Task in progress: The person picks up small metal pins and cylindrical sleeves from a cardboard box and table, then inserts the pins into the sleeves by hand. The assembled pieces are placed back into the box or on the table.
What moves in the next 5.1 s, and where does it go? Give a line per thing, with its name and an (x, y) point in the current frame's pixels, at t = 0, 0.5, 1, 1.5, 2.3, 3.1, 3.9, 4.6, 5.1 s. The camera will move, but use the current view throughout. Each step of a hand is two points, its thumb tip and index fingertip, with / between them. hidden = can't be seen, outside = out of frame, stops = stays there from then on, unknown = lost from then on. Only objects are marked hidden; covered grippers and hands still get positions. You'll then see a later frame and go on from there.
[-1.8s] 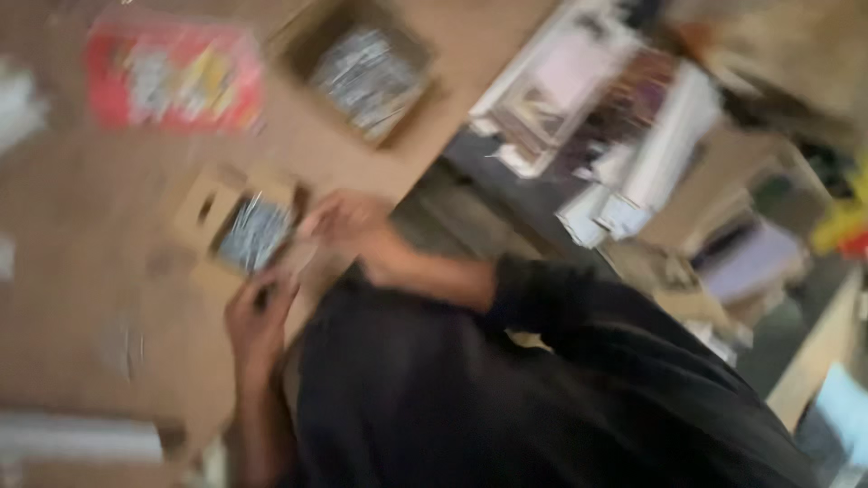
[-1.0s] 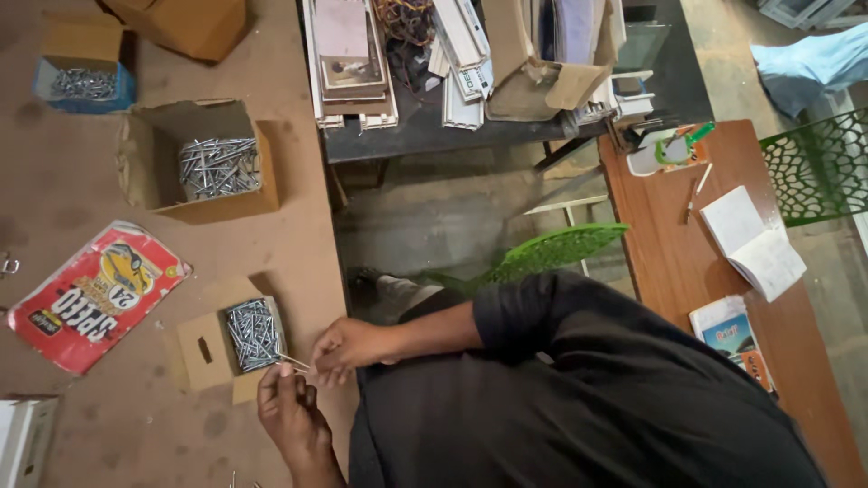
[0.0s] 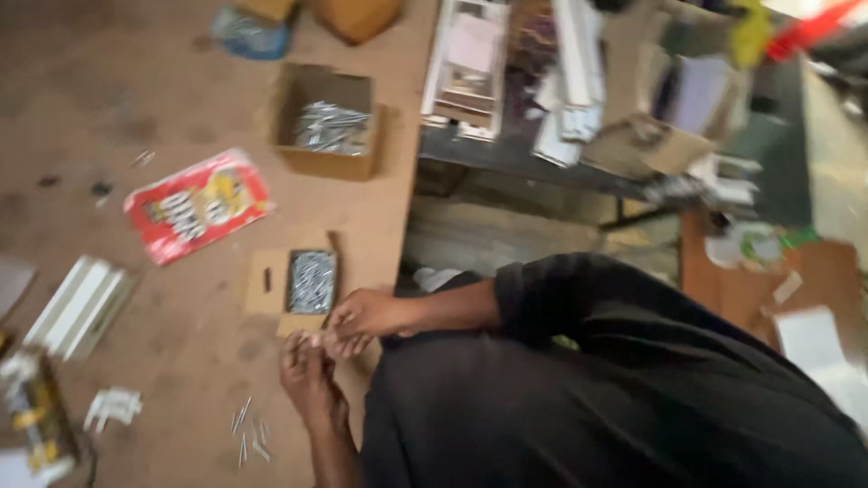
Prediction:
silver metal screw: hidden hidden hidden (347, 275) (348, 280) hidden (375, 269) (327, 343) (326, 383)
long silver metal screw: hidden hidden hidden (347, 269) (353, 274) (351, 240) (359, 251) (327, 334) (324, 380)
left hand: (315, 341)/(302, 332) (339, 257)/(338, 251) (355, 276)/(354, 278) (359, 268)/(358, 265) (359, 273)/(356, 271) (366, 264)/(362, 264) (374, 268)/(372, 268) (337, 341)/(336, 339) (334, 384)/(336, 377)
right hand: (334, 331)/(333, 338) (342, 243)/(344, 253) (363, 265)/(361, 271) (366, 258)/(362, 267) (369, 254)/(364, 260) (368, 232)/(346, 240) (379, 247)/(359, 256) (349, 332)/(339, 331) (352, 380)/(341, 374)

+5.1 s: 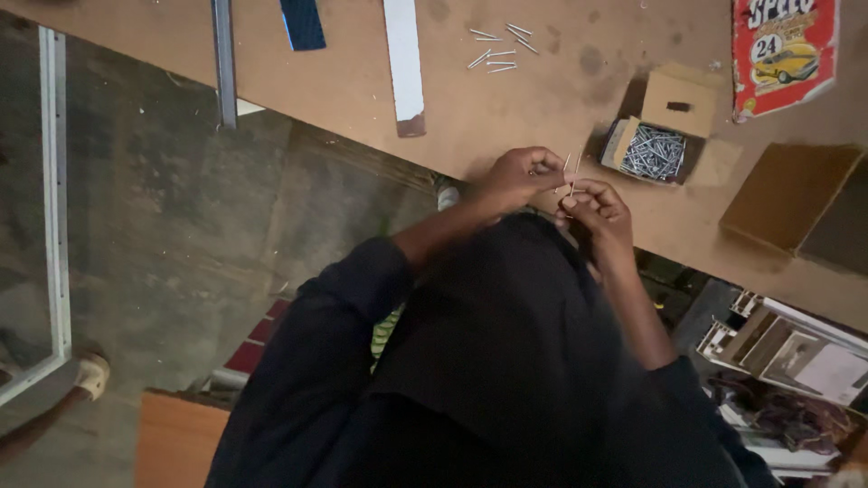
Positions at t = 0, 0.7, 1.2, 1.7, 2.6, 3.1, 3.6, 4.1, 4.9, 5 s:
silver metal screw: (566, 167) (569, 166) (582, 169) (630, 190) (612, 240) hidden hidden hidden (631, 228) (629, 228)
long silver metal screw: (576, 169) (572, 171) (592, 171) (644, 199) (629, 246) (639, 246) (634, 236) (636, 236) stops
left hand: (568, 178)/(563, 175) (563, 170)/(572, 146) (584, 183)/(591, 155) (639, 187)/(640, 151) (625, 246)/(605, 216) (635, 247)/(628, 222) (632, 239)/(625, 215) (631, 234)/(625, 213) stops
right hand: (570, 201)/(574, 187) (567, 199)/(576, 182) (589, 200)/(594, 188) (651, 210)/(651, 194) (636, 259)/(639, 254) (645, 259)/(646, 255) (641, 250)/(641, 246) (635, 243)/(638, 238) (646, 249)/(645, 242) (644, 248)/(645, 240)

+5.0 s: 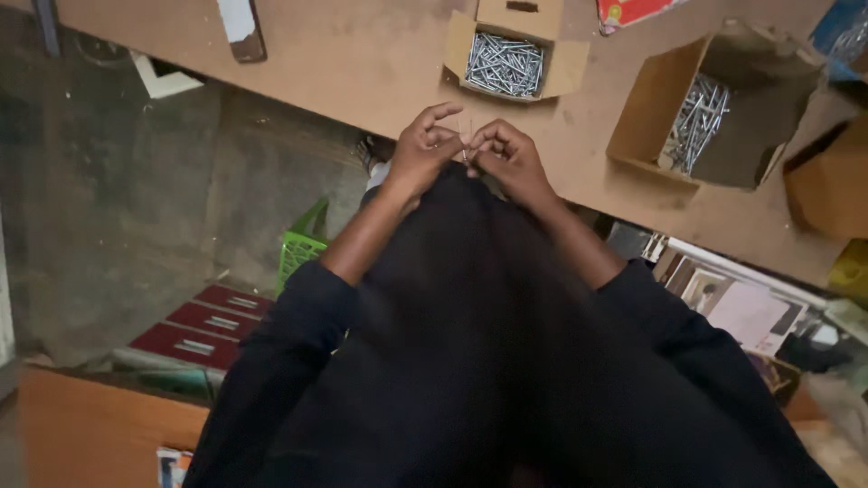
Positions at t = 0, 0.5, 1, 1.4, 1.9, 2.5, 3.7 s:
silver metal screw: (460, 133) (437, 113) (467, 115) (508, 150) hidden hidden (459, 118)
long silver metal screw: (471, 136) (456, 108) (479, 115) (512, 158) hidden hidden (599, 127)
left hand: (464, 141)/(457, 110) (442, 122)/(444, 99) (472, 128)/(478, 104) (508, 159)/(513, 139) (506, 161)/(507, 141) (485, 125)/(471, 116) (469, 106)/(480, 86)
right hand: (476, 153)/(476, 144) (444, 143)/(454, 130) (465, 149)/(471, 144) (508, 178)/(514, 175) (521, 183)/(521, 176) (468, 152)/(473, 139) (575, 145)/(601, 132)

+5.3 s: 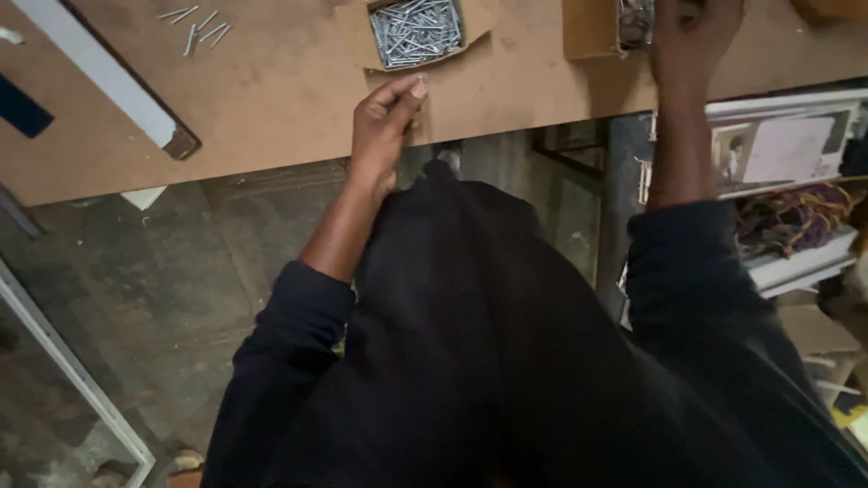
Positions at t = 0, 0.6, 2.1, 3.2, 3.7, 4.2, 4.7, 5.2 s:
small cardboard box of screws: (416, 30) (416, 30) (422, 25) (340, 42) (338, 17) stops
silver metal screw: (419, 81) (424, 95) (471, 34) hidden hidden hidden hidden (403, 97)
short silver metal screw: hidden hidden hidden hidden hidden hidden (268, 50) (403, 85)
left hand: (421, 90)/(425, 79) (411, 93)/(411, 84) (373, 32)/(355, 57) (235, 82)/(242, 80) unknown

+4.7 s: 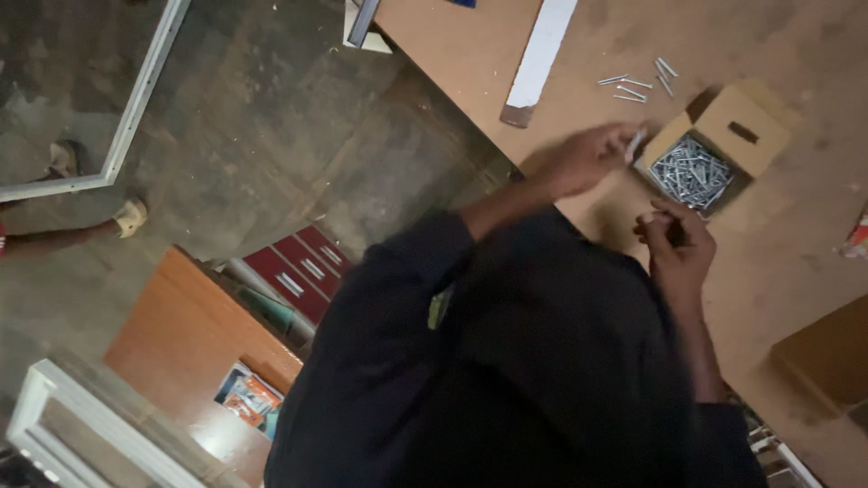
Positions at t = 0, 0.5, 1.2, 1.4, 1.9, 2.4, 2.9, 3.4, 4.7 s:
short silver metal screw: (633, 145) (677, 260) (657, 263) (649, 263) (670, 267) (669, 269) (669, 269) (662, 260) (608, 256)
left hand: (630, 159)/(643, 128) (669, 274)/(685, 246) (652, 280)/(661, 252) (650, 277)/(659, 253) (667, 281)/(669, 266) (667, 281)/(677, 255) (664, 281)/(676, 250) (671, 276)/(672, 241) (611, 275)/(611, 242)
right hand: (651, 217)/(656, 202) (662, 289)/(693, 258) (654, 294)/(678, 259) (649, 291)/(674, 252) (665, 298)/(687, 259) (678, 301)/(692, 267) (673, 304)/(686, 261) (661, 289)/(677, 242) (712, 210)/(733, 197)

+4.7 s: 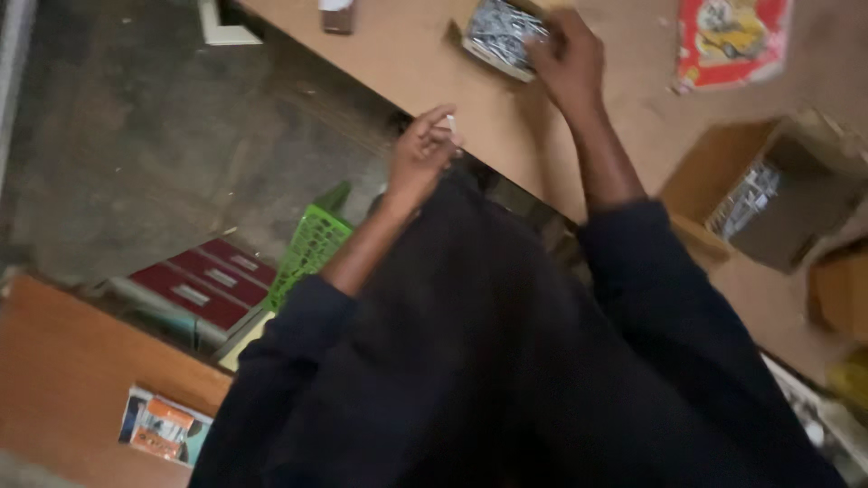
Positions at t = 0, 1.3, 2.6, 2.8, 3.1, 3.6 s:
short silver metal screw: (450, 125) (487, 137) hidden hidden hidden hidden
left hand: (458, 143)/(451, 110) (502, 151)/(503, 124) (463, 136)/(461, 118) (454, 135)/(451, 121) (440, 145)/(438, 132) (468, 131)/(467, 120)
right hand: (522, 41)/(536, 22) (504, 160)/(506, 141) (524, 129)/(522, 97) (544, 69)/(552, 38) (552, 63)/(551, 38) (517, 168)/(517, 163)

